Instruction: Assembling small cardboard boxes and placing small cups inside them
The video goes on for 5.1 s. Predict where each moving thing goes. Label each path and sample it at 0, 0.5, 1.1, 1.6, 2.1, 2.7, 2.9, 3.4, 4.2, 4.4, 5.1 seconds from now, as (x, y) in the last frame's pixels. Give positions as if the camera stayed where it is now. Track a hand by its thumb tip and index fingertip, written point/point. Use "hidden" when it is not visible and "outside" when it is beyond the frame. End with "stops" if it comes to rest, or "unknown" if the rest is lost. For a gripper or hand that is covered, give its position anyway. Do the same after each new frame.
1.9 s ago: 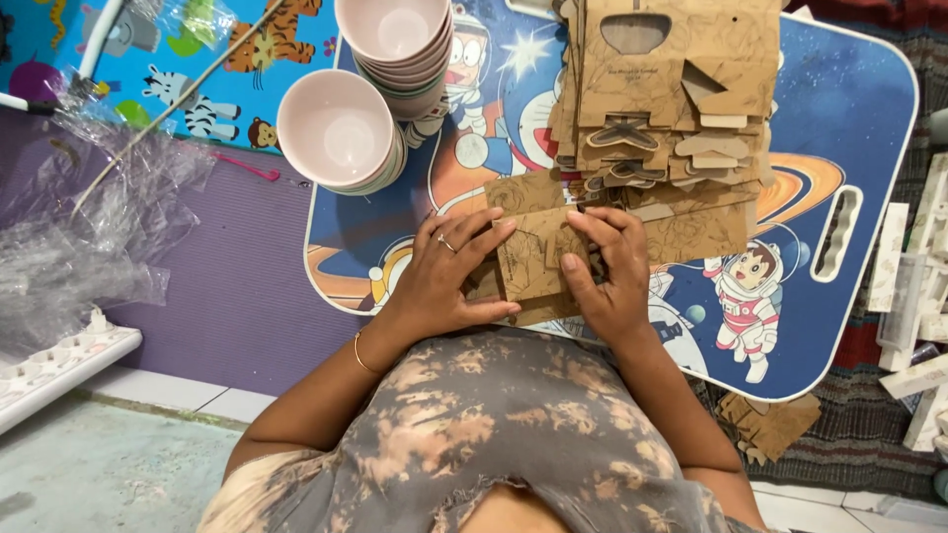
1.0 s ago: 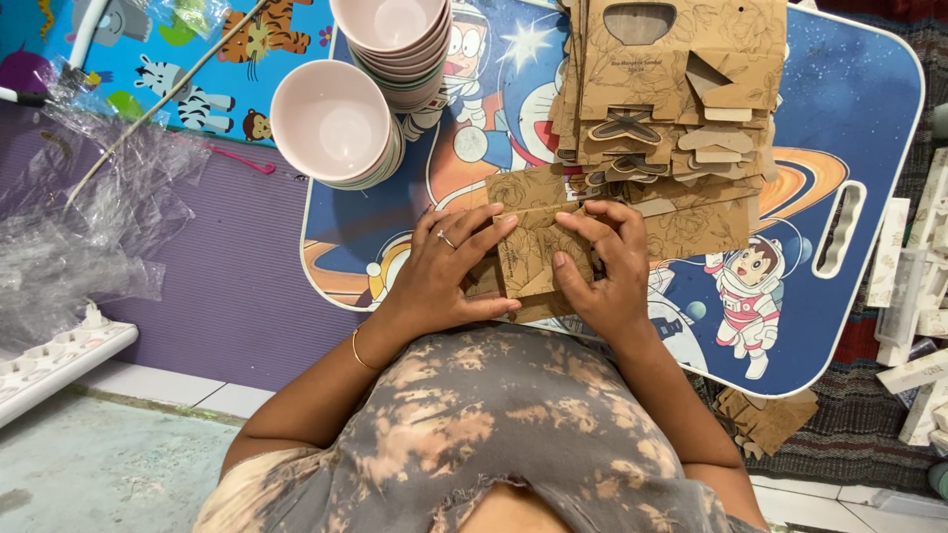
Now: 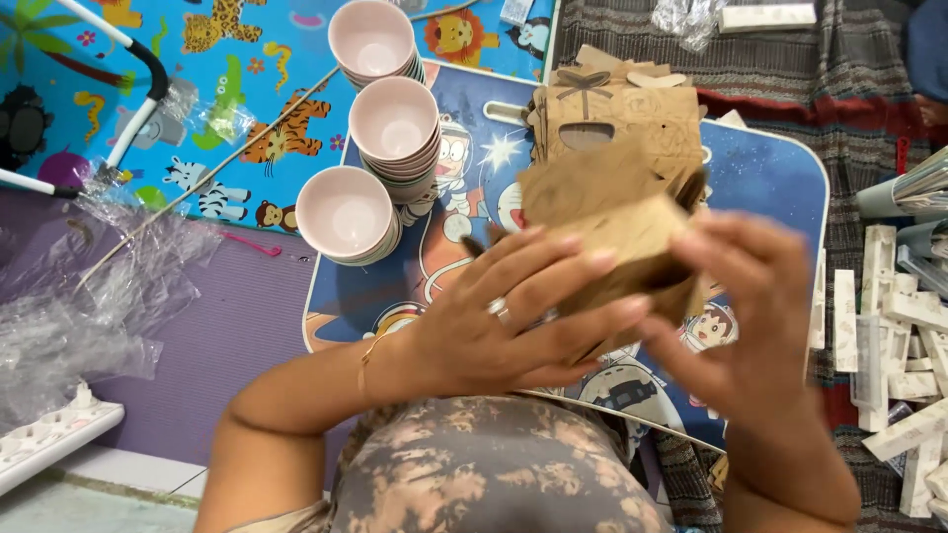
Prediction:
brown cardboard box: (615, 252) (707, 199) (667, 174) (679, 182) (709, 184) (702, 183) (701, 182) (696, 177) (649, 154) (656, 143) (681, 147)
left hand: (608, 364)/(632, 309) (685, 324)/(723, 220) (644, 286)/(676, 165) (656, 285)/(686, 164) (664, 303)/(687, 127) (660, 284)/(680, 138) (645, 290)/(678, 136) (654, 273)/(678, 127) (549, 93)/(590, 113) (550, 79)/(641, 110) (566, 87)/(636, 121)
right hand: (638, 318)/(686, 240) (735, 269)/(817, 166) (734, 198)/(763, 139) (716, 212)/(800, 125) (742, 231)/(813, 90) (736, 205)/(806, 102) (730, 206)/(806, 102) (702, 193)/(789, 86) (803, 196)/(863, 115) (707, 208)/(696, 205) (715, 170)/(777, 93)

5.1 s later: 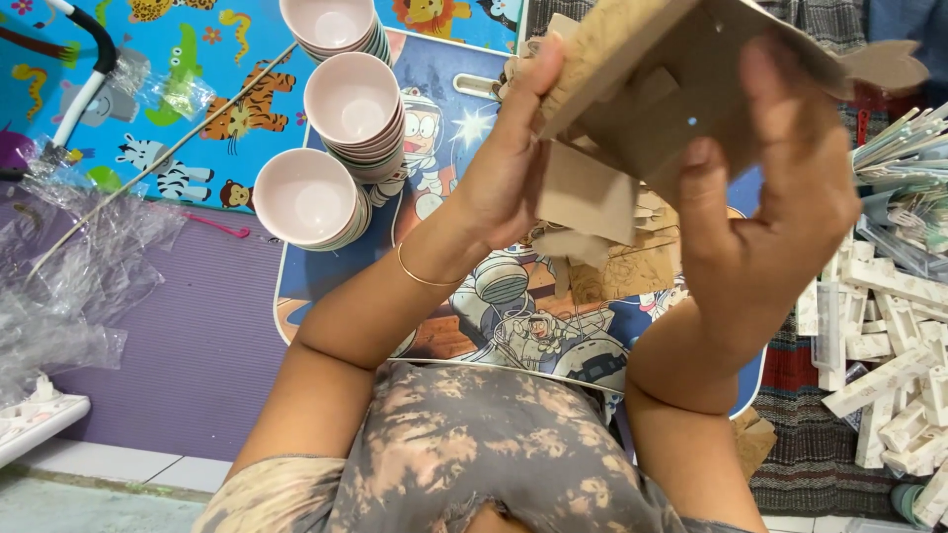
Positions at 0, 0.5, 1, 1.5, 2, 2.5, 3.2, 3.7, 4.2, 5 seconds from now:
brown cardboard box: (667, 111) (693, 99) (650, 78) (670, 121) (666, 156) (636, 162) (642, 125) (639, 118) (648, 132) (639, 140)
left hand: (549, 49)/(620, 86) (590, 87)/(639, 126) (534, 47)/(620, 53) (593, 93)/(649, 116) (604, 124)/(605, 52) (614, 149)/(548, 155) (608, 152)/(559, 189) (217, 314)/(191, 355) unknown
right hand: (701, 134)/(764, 51) (655, 132)/(644, 96) (706, 107)/(723, 60) (728, 83)/(765, 63) (729, 104)/(712, 78) (680, 93)/(688, 101) (681, 122)/(726, 174) (719, 92)/(763, 155) (729, 97)/(769, 160) (717, 105)/(767, 168)

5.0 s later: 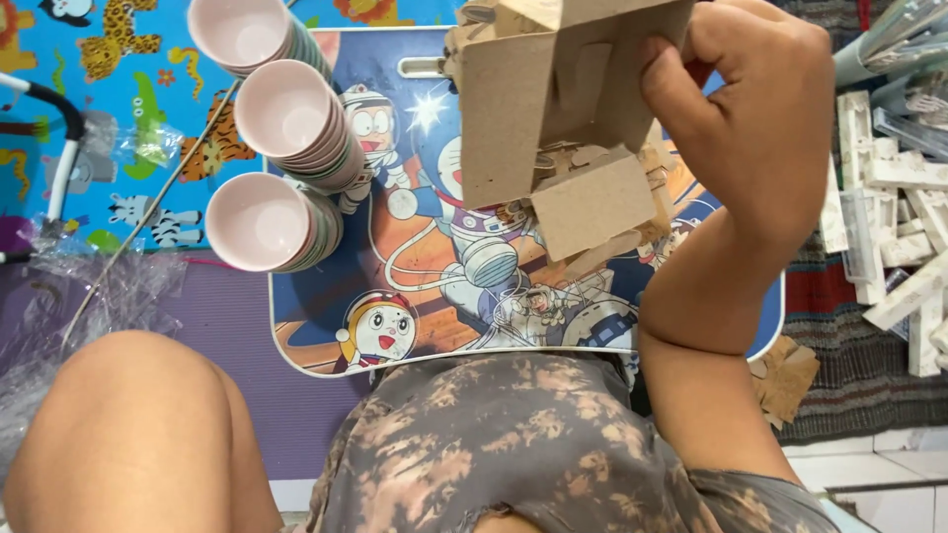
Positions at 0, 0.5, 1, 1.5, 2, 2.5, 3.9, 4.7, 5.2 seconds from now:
brown cardboard box: (581, 101) (583, 96) (582, 126) (514, 236) (502, 239) (505, 240) (504, 240) (515, 273) (488, 218)
right hand: (655, 44)/(721, 101) (663, 43)/(730, 93) (656, 79)/(729, 131) (566, 187)/(592, 215) (539, 219)/(575, 237) (553, 208)/(551, 195) (575, 186)/(579, 145) (526, 111)/(538, 78) (575, 200)/(577, 190)

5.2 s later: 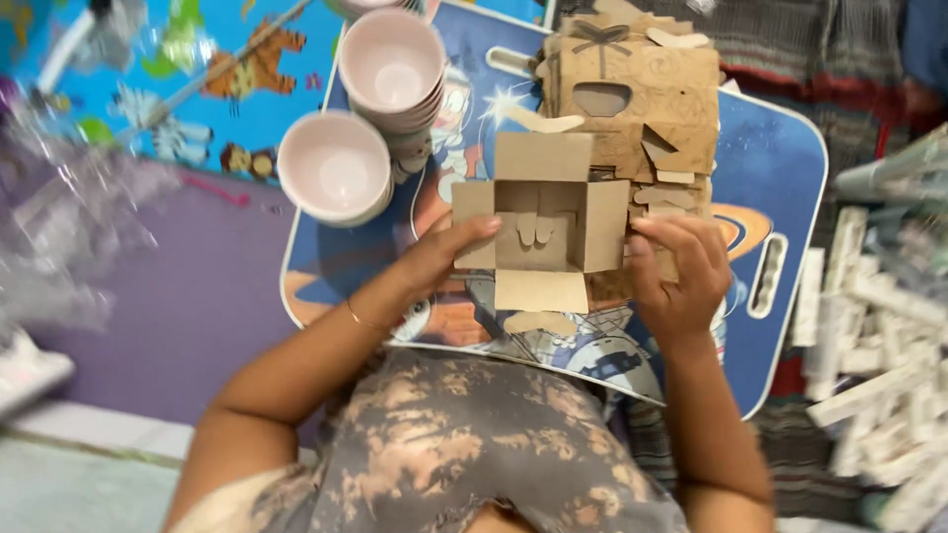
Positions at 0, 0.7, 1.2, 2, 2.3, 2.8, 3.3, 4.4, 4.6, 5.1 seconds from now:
brown cardboard box: (539, 225) (547, 286) stops
left hand: (496, 223)/(509, 204) (513, 258)/(512, 228) (503, 246)/(509, 219) (508, 241)/(513, 216) (507, 241)/(512, 218) (508, 241)/(513, 218) (507, 240)/(514, 218) (498, 220)/(496, 227) (506, 239)/(502, 226) (510, 240)/(504, 241)
right hand: (638, 233)/(641, 224) (731, 207)/(730, 201) (722, 206)/(718, 200) (731, 203)/(726, 198) (731, 203)/(725, 198) (730, 203)/(726, 198) (730, 203)/(725, 197) (729, 199)/(729, 195) (730, 200)/(729, 195) (581, 167)/(582, 155)

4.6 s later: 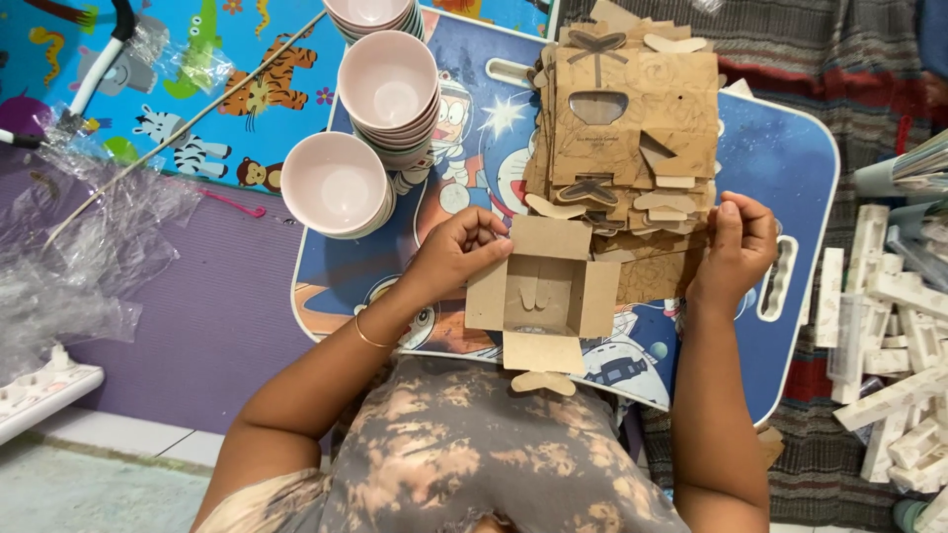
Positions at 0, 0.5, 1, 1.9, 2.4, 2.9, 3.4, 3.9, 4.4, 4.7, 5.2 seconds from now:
small pink cup: (387, 80) (387, 80) (387, 80) (384, 90) (380, 83) (380, 79) (382, 81) (518, 55) (640, 231) (609, 242) (590, 293)
right hand: (730, 204)/(730, 199) (571, 177)/(571, 165) (401, 127)/(402, 129) (382, 132)/(421, 129) (378, 145)/(415, 122) (365, 137)/(410, 121) (380, 141)/(405, 131) (530, 128)/(543, 119) (624, 273)/(642, 265) (597, 282)/(608, 275) (582, 328)/(591, 317)

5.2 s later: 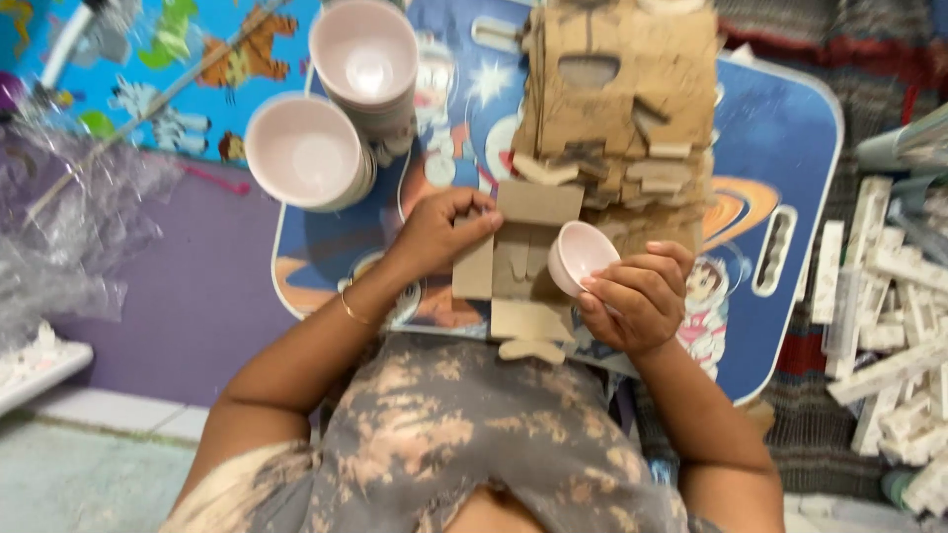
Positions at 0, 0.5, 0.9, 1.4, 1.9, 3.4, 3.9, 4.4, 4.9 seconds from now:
brown cardboard box: (530, 262) (532, 261) (540, 257) (540, 257) (543, 257) (549, 270) stops
small pink cup: (584, 259) (540, 264) (621, 211) (633, 258) (600, 257) (556, 286) (552, 280) (548, 275) (546, 270)
left hand: (497, 217)/(498, 207) (502, 216)/(504, 210) (500, 220)/(500, 211) (499, 219)/(502, 210) (498, 224)/(509, 199) (514, 237)/(521, 217) stops
right hand: (575, 295)/(584, 284) (531, 295)/(538, 294) (646, 255)/(642, 241) (648, 245)/(641, 248) (611, 250)/(616, 245) (577, 259)/(580, 249) (577, 249)/(576, 242) (574, 245)/(571, 239) (572, 245)/(566, 239)

